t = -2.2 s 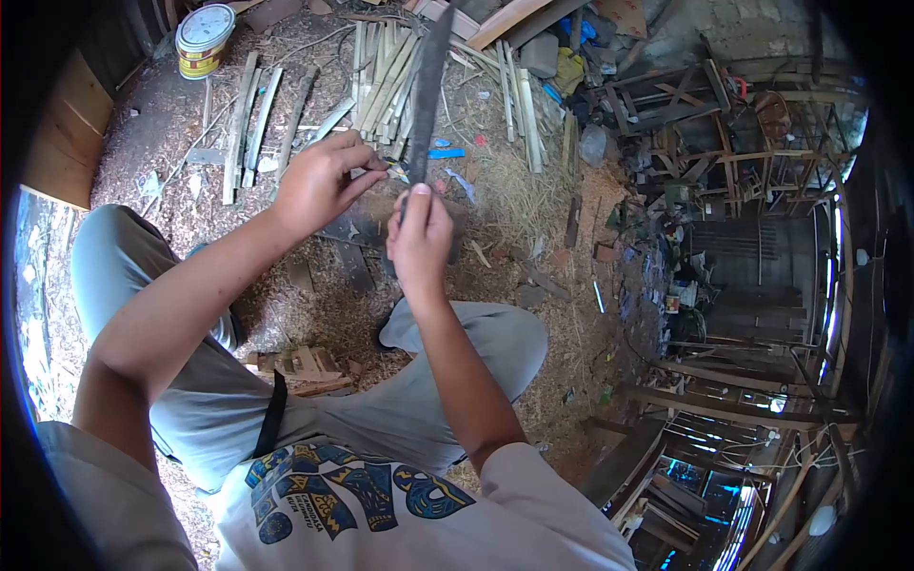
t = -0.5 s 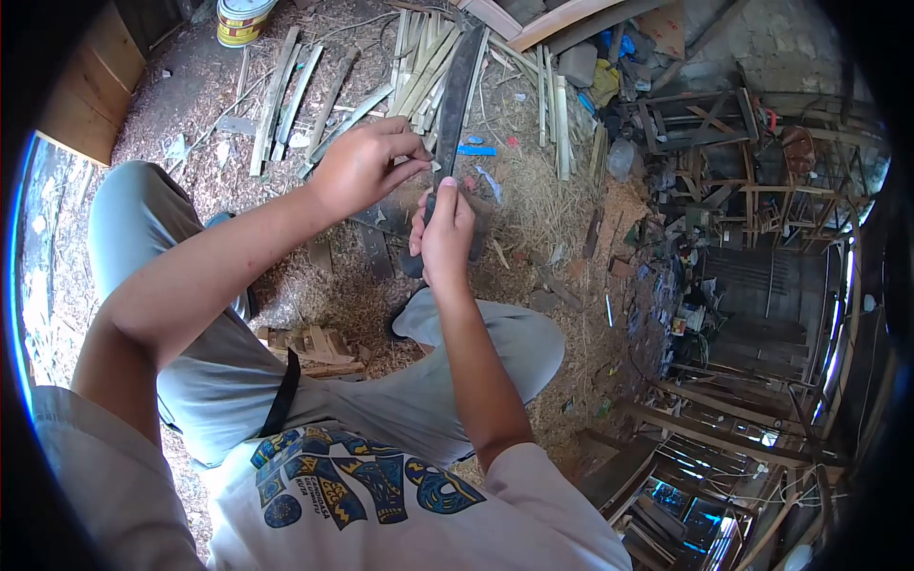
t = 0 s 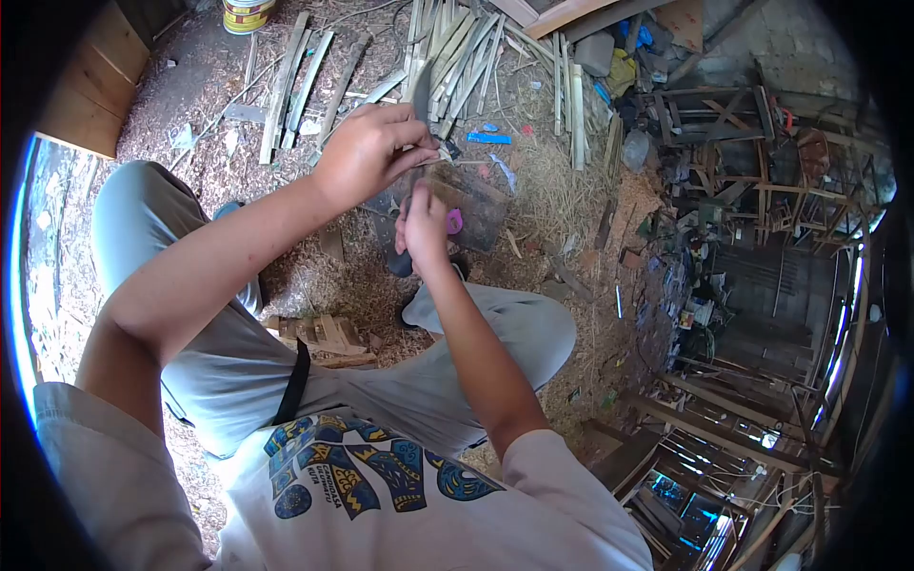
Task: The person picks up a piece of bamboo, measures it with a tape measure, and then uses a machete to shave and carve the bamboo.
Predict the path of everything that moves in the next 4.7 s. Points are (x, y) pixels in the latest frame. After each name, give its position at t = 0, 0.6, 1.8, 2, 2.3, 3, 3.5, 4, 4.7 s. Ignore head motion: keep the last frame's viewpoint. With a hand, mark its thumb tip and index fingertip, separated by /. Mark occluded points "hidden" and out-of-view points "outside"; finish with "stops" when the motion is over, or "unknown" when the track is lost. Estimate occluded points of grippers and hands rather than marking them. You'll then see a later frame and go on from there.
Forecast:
long dark machete: (418, 160) (409, 154) (466, 148) (465, 148) (467, 143) (453, 140) (461, 140) (471, 141) (450, 140)
thin bamboo strip: (437, 150) (419, 126) (449, 167) (450, 170) (448, 166) (441, 155) (436, 159) (432, 163) (435, 150)
left hand: (425, 155)/(421, 145) (413, 125)/(402, 115) (450, 165)/(428, 162) (455, 166)/(431, 165) (452, 158)/(430, 158) (446, 151)/(428, 154) (441, 149)/(423, 153) (438, 153)/(422, 155) (433, 150)/(421, 152)
right hand: (425, 177)/(406, 208) (419, 168)/(396, 196) (468, 167)/(437, 186) (468, 166)/(436, 183) (470, 162)/(440, 181) (457, 159)/(433, 183) (463, 157)/(438, 184) (466, 160)/(438, 185) (451, 159)/(428, 188)

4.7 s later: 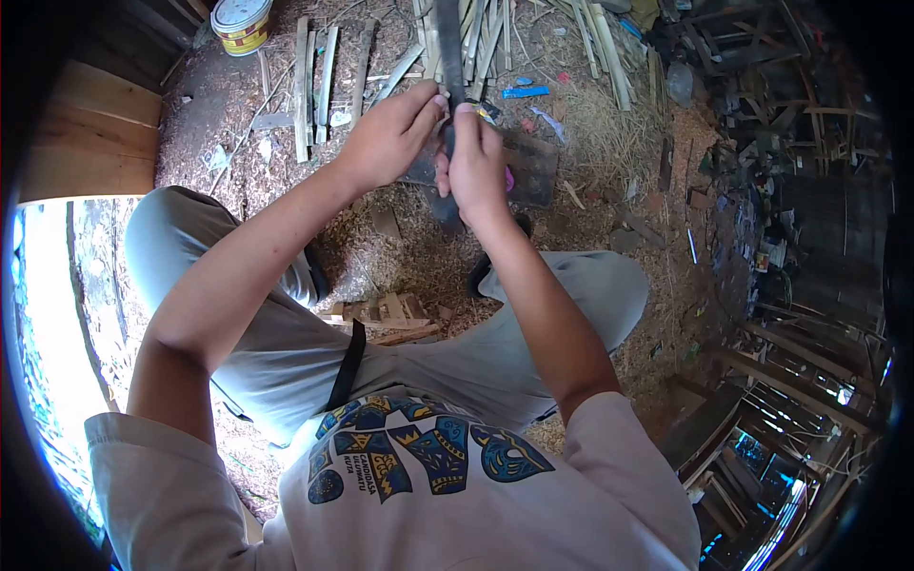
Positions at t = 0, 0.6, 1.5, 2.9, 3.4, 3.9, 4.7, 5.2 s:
long dark machete: (456, 89) (469, 87) (451, 88) (470, 93) (435, 99) (453, 91) (463, 97) (437, 108)
thin bamboo strip: (443, 103) (442, 114) (441, 113) (432, 102) (426, 129) (433, 115) (436, 126) (426, 128)
right hand: (461, 108)/(445, 142) (472, 102)/(452, 141) (457, 105)/(444, 130) (474, 110)/(451, 146) (452, 120)/(437, 153) (462, 121)/(433, 149) (468, 125)/(436, 153) (451, 136)/(430, 165)

